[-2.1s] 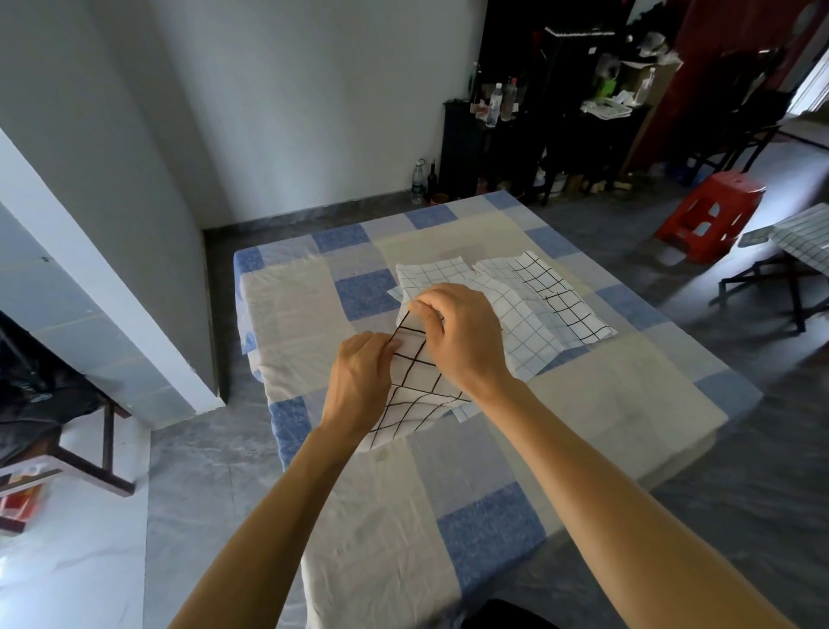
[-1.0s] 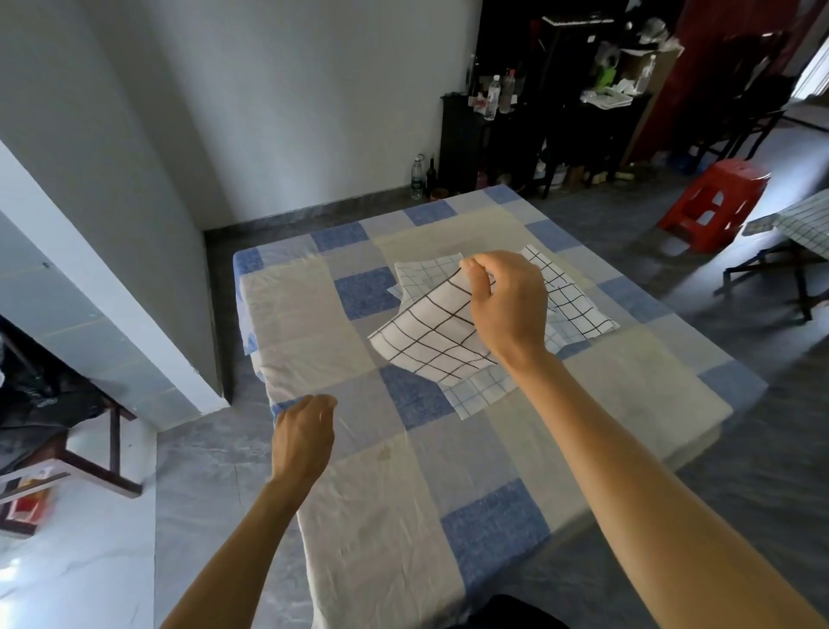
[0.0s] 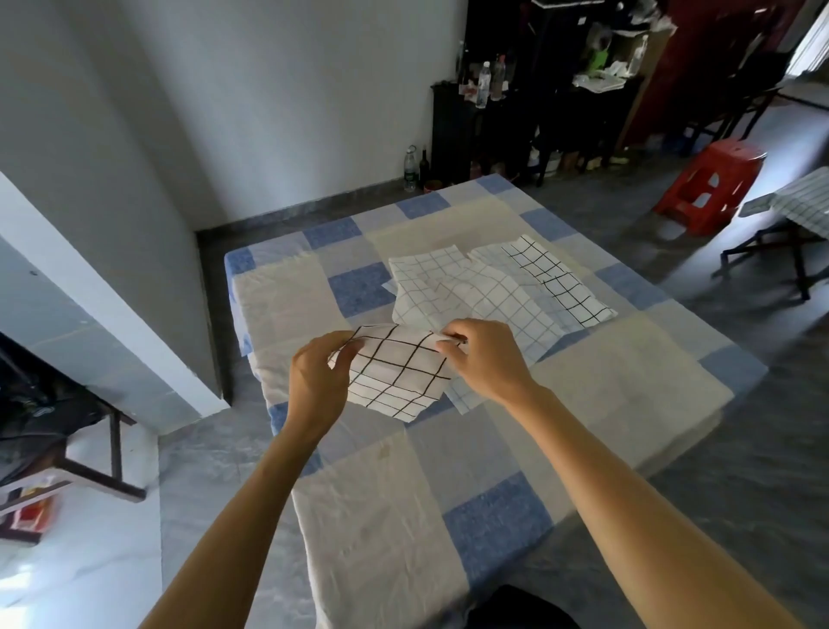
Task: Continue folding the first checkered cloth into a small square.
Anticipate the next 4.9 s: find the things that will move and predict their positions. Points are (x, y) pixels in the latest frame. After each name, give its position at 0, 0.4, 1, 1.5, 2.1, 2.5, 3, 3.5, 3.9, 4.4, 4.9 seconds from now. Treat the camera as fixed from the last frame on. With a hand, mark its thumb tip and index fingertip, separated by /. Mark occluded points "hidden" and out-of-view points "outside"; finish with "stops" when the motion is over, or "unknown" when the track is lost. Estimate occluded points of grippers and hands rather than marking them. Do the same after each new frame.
white cloth with black grid: (399, 371) (401, 357) (399, 303) (404, 402) (433, 480) (436, 467) (435, 470) (438, 477) (435, 476) stops
left hand: (355, 341)/(359, 336) (360, 319)/(360, 317) (345, 291)/(346, 288) (365, 436)/(363, 439) (396, 531)/(390, 530) (404, 489)/(398, 503) (406, 488)/(403, 489) (392, 500)/(390, 497) (390, 510)/(390, 499) (385, 485)/(382, 477) (387, 491)/(388, 475)
right hand: (435, 339)/(442, 341) (439, 318)/(442, 319) (439, 284)/(442, 278) (459, 426)/(458, 415) (488, 518)/(487, 517) (492, 480)/(491, 482) (476, 493)/(478, 475) (484, 489)/(484, 477) (483, 476)/(484, 474) (481, 477)/(483, 461) (447, 474)/(435, 451)

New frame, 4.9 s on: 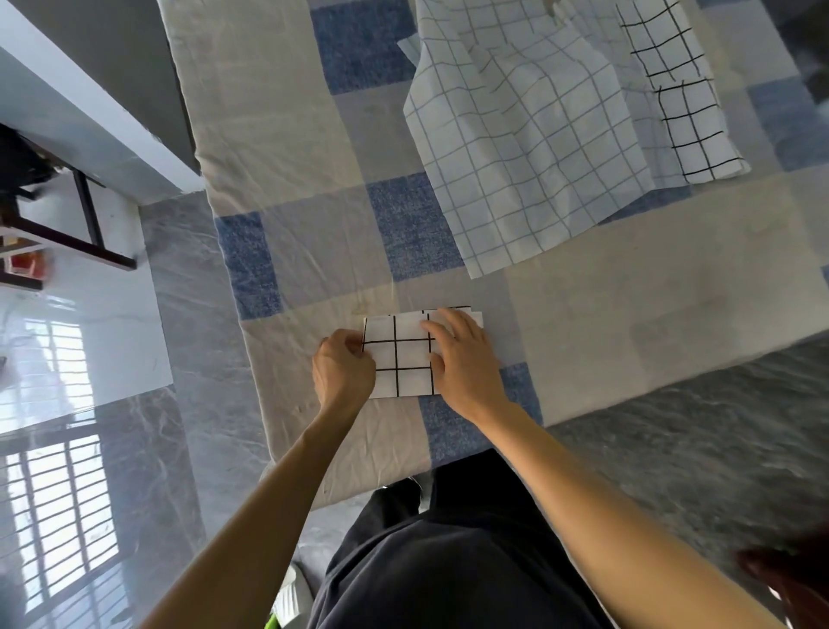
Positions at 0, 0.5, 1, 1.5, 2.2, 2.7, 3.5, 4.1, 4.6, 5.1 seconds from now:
white cloth with black grid: (414, 354) (414, 353) (418, 352) (397, 351) (393, 358) (391, 330) (422, 296) (431, 295) (426, 290) (413, 303)
left hand: (358, 355)/(363, 336) (375, 329)/(372, 330) (379, 320)/(379, 317) (359, 310)/(359, 306) (367, 294)/(374, 286) (387, 249)/(381, 198) (361, 210)/(363, 184) (363, 201)/(375, 175) (335, 214)/(342, 205) (351, 223)/(358, 227)
right hand: (435, 351)/(426, 321) (434, 332)/(430, 311) (438, 306)/(436, 287) (428, 316)/(421, 310) (427, 318)/(414, 286) (408, 240)/(397, 229) (435, 204)/(438, 190) (455, 194)/(453, 183) (470, 187)/(470, 189) (406, 213)/(420, 214)

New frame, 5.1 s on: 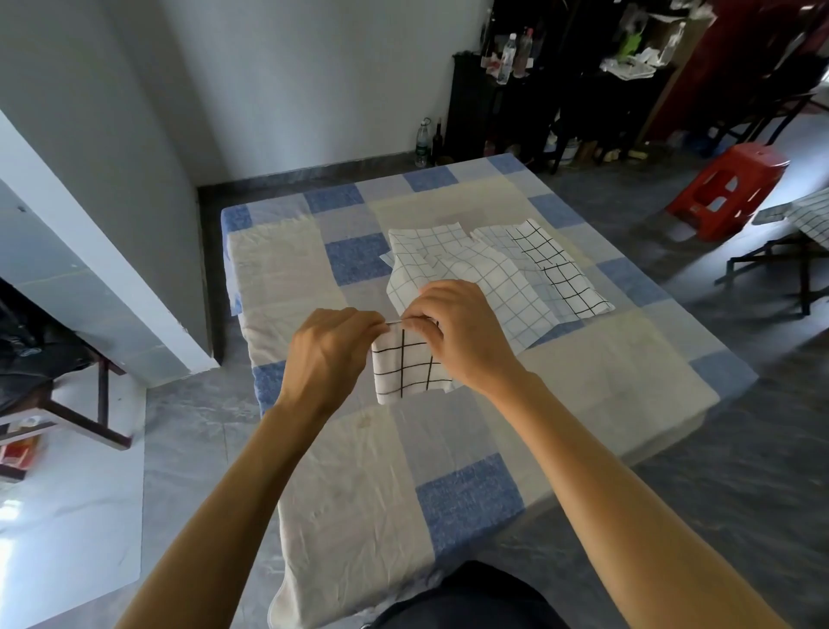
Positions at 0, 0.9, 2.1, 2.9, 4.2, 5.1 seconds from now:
white cloth with black grid: (408, 364) (404, 368) (421, 344) (416, 356) (397, 340) (333, 263)
left hand: (376, 325)/(378, 327) (387, 325)/(391, 318) (398, 325)/(389, 313) (345, 409)/(353, 406) (375, 319)/(372, 313) (304, 262)/(303, 269)
right hand: (401, 319)/(407, 321) (394, 321)/(398, 307) (428, 296)/(434, 302) (446, 294)/(445, 300) (425, 318)/(426, 315) (357, 262)/(358, 264)

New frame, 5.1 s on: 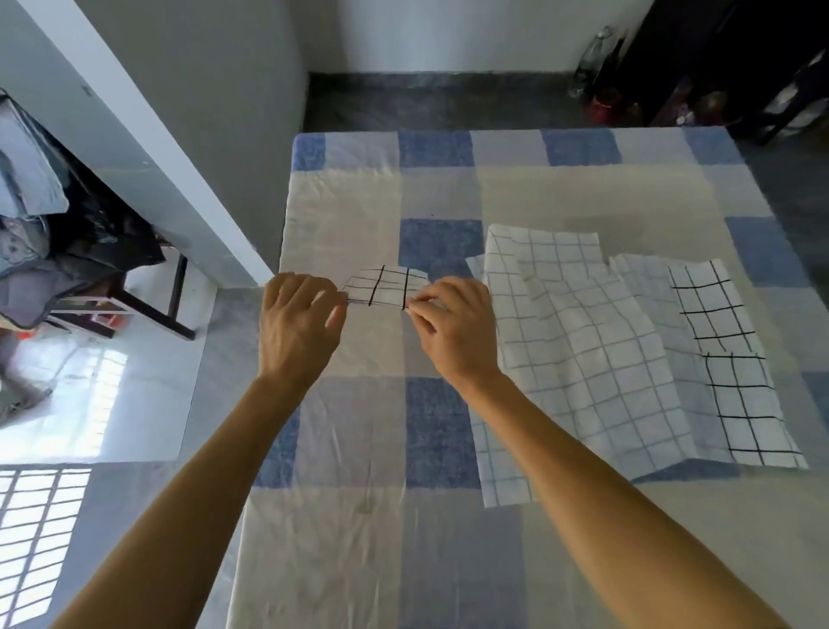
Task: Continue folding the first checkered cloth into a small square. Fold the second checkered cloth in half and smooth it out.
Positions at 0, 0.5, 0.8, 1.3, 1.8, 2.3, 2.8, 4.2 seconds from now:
white cloth with black grid: (385, 287) (379, 352) (378, 358) stops
left hand: (337, 290)/(334, 298) (329, 408)/(331, 409) (335, 417)/(335, 407) (370, 449)/(365, 424) (476, 543)/(475, 515) (532, 510)/(521, 480) (537, 475)/(528, 478) (483, 340)/(494, 340)
right hand: (416, 303)/(417, 306) (395, 399)/(399, 399) (390, 414)/(399, 402) (430, 427)/(432, 418) (574, 531)/(573, 514) (591, 486)/(591, 463) (578, 485)/(573, 464) (765, 340)/(772, 340)

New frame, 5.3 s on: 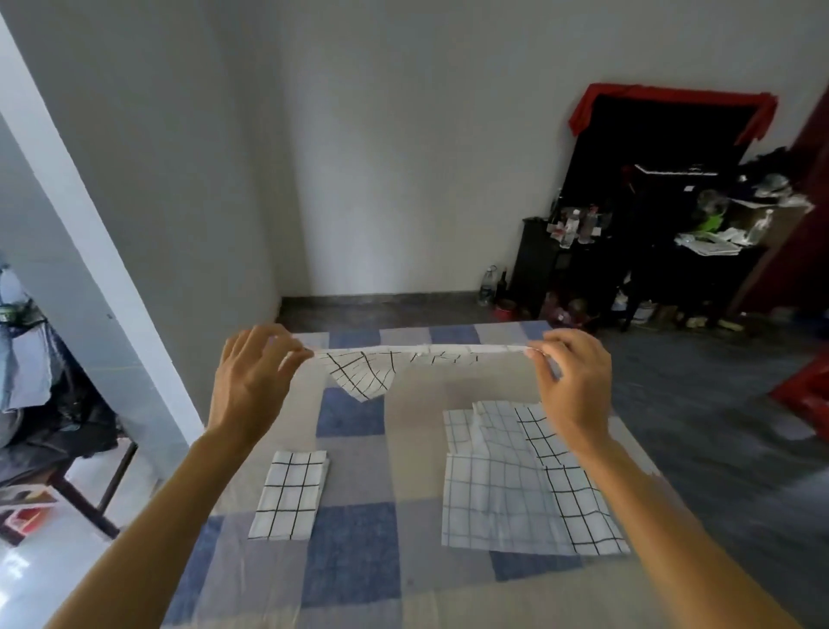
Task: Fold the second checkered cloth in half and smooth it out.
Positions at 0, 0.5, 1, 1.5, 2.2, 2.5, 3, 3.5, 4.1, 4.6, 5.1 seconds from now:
white cloth with black grid: (408, 358) (403, 528) outside outside (419, 616) (420, 616) (418, 607) (418, 607) (419, 607) (418, 607) (420, 621)
left hand: (303, 354)/(294, 347) outside/(265, 625) outside outside (336, 527)/(334, 530) (345, 550)/(338, 538) outside outside outside outside outside
right hand: (533, 349)/(537, 345) outside outside outside (497, 542)/(510, 557) (495, 543)/(510, 533) outside outside outside outside outside

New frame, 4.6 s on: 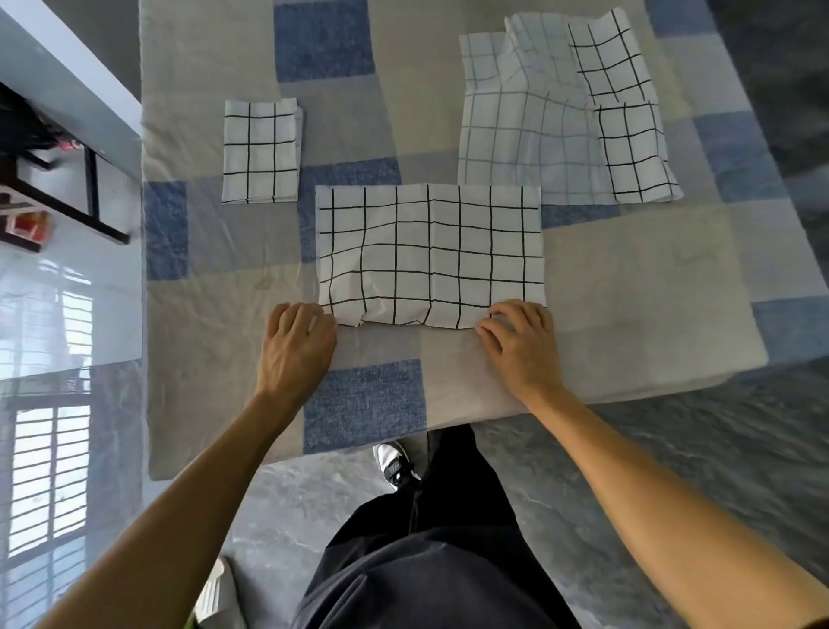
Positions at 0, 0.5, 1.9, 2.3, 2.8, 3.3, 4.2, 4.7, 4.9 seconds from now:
left hand: (320, 327)/(321, 323) (331, 346)/(323, 334) (417, 293)/(402, 255) (422, 291)/(406, 252) (405, 278)/(377, 241) (408, 289)/(392, 252) (383, 325)/(351, 288) (377, 353)/(359, 312) (363, 354)/(338, 314)
right hand: (483, 323)/(487, 324) (496, 331)/(497, 327) (440, 290)/(450, 256) (443, 271)/(458, 244) (475, 262)/(496, 229) (439, 286)/(452, 249) (500, 316)/(516, 280) (484, 349)/(493, 313) (515, 352)/(524, 317)

